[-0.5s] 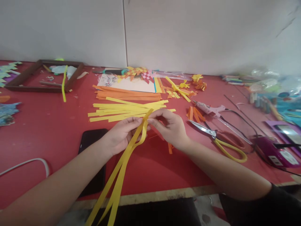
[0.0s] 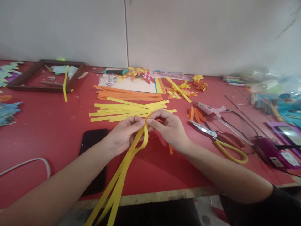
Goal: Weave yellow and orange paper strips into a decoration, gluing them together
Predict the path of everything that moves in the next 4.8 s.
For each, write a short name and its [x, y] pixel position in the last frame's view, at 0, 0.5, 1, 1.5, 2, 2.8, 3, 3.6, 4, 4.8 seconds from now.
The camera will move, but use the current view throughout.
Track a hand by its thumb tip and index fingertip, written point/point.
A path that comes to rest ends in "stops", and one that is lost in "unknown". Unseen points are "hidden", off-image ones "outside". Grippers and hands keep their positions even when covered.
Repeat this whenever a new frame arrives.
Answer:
bunch of long yellow paper strips: [123, 168] [123, 169] [125, 171] [125, 170] [129, 168] [130, 171] [131, 171] [130, 170] stops
right hand: [147, 120]/[150, 121] [149, 120]/[153, 119] [149, 121]/[152, 121] [150, 121]/[148, 124] [154, 114]/[155, 117] [155, 119]/[149, 116] [151, 122]/[147, 121] [152, 121]/[146, 120] [152, 122]/[147, 121] [151, 123]/[147, 123]

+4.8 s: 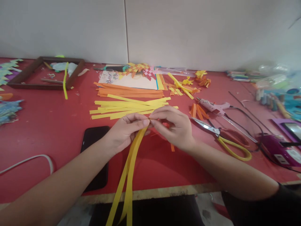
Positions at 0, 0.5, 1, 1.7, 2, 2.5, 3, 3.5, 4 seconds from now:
left hand: [150, 121]/[144, 121] [152, 120]/[146, 121] [152, 122]/[146, 122] [151, 120]/[146, 122] [152, 121]/[145, 123] [152, 122]/[147, 122] [146, 117]/[146, 119] [151, 119]/[148, 122] [156, 127]/[156, 131]
right hand: [153, 120]/[149, 120] [154, 117]/[151, 121] [153, 117]/[151, 120] [153, 118]/[152, 120] [154, 118]/[152, 122] [154, 119]/[153, 122] [158, 115]/[152, 113] [152, 118]/[155, 122] [155, 110]/[159, 115]

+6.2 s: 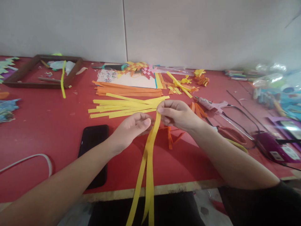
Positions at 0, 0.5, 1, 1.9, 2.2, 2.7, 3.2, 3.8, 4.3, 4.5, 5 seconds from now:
bunch of long yellow paper strips: [148, 157] [146, 163] [140, 164] [137, 166] stops
left hand: [152, 120]/[152, 122] [153, 123]/[149, 125] [151, 122]/[145, 124] stops
right hand: [156, 110]/[161, 114] [150, 117]/[154, 122] [151, 115]/[151, 120] [150, 119]/[153, 115] [151, 117]/[152, 115] [150, 119]/[150, 118] [151, 119]/[150, 118] [151, 120]/[152, 119] [151, 121]/[152, 119] [150, 121]/[152, 119] [150, 120]/[151, 117]

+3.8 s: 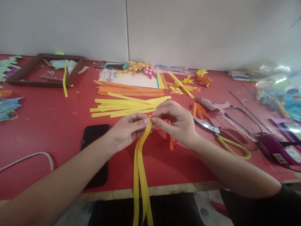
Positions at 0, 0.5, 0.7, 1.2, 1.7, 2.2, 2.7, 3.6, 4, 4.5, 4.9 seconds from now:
bunch of long yellow paper strips: [139, 166] [138, 166] [138, 166] [138, 165] [137, 165] [136, 165] [136, 166] [135, 166] [137, 166] [136, 163] [135, 157]
folded orange paper strips: [172, 141] [172, 141] [172, 141] [172, 141] [172, 141] [172, 141] [172, 141] [172, 141] [172, 141] [172, 141] [179, 131]
left hand: [151, 120]/[146, 121] [151, 121]/[147, 121] [151, 121]/[146, 121] [152, 122]/[147, 122] [152, 121]/[146, 122] [151, 121]/[147, 122] [151, 120]/[147, 122] [152, 120]/[147, 122] [150, 123]/[146, 123] [146, 114]/[140, 117] [140, 107]/[132, 115]
right hand: [153, 120]/[154, 119] [152, 121]/[154, 119] [152, 121]/[154, 119] [152, 121]/[153, 117] [152, 121]/[155, 121] [153, 119]/[157, 120] [152, 119]/[152, 117] [151, 120]/[153, 121] [152, 119]/[153, 120] [156, 121]/[159, 120] [177, 125]/[174, 125]

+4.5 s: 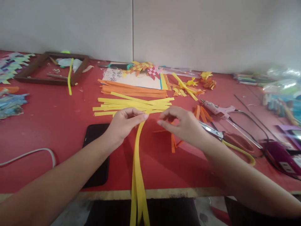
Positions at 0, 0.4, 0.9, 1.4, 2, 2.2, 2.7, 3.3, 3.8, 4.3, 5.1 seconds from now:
bunch of long yellow paper strips: [137, 164] [136, 159] [144, 151] [149, 135] [139, 137] [137, 142] [138, 145] [137, 142] [137, 143] [135, 141] [136, 140]
folded orange paper strips: [174, 139] [181, 134] [185, 133] stops
left hand: [149, 116]/[142, 118] [143, 109]/[135, 116] [135, 101]/[128, 107] [129, 90]/[119, 94] [106, 112]/[98, 114] [109, 120]/[101, 121] [109, 119]/[102, 122] [110, 119]/[102, 122] [110, 119]/[102, 123] [109, 120]/[102, 123] [108, 119]/[100, 123]
right hand: [159, 122]/[162, 122] [179, 128]/[177, 128] [138, 139]/[136, 134] [156, 152]/[157, 158] [168, 157]/[164, 147] [171, 155]/[168, 143] [175, 166]/[175, 150] [175, 155]/[179, 147] [172, 158]/[171, 162] [170, 160]/[168, 162] [169, 164]/[163, 161]

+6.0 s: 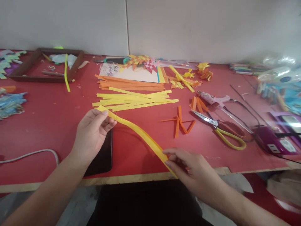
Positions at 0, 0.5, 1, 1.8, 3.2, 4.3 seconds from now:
bunch of long yellow paper strips: [138, 131] [139, 132] [140, 132] [139, 131] [136, 131] [124, 124]
right hand: [169, 160]/[162, 156] [170, 155]/[169, 157] [162, 155]/[164, 141] [166, 151]/[159, 151] [153, 145]/[152, 145] [128, 130]/[131, 132]

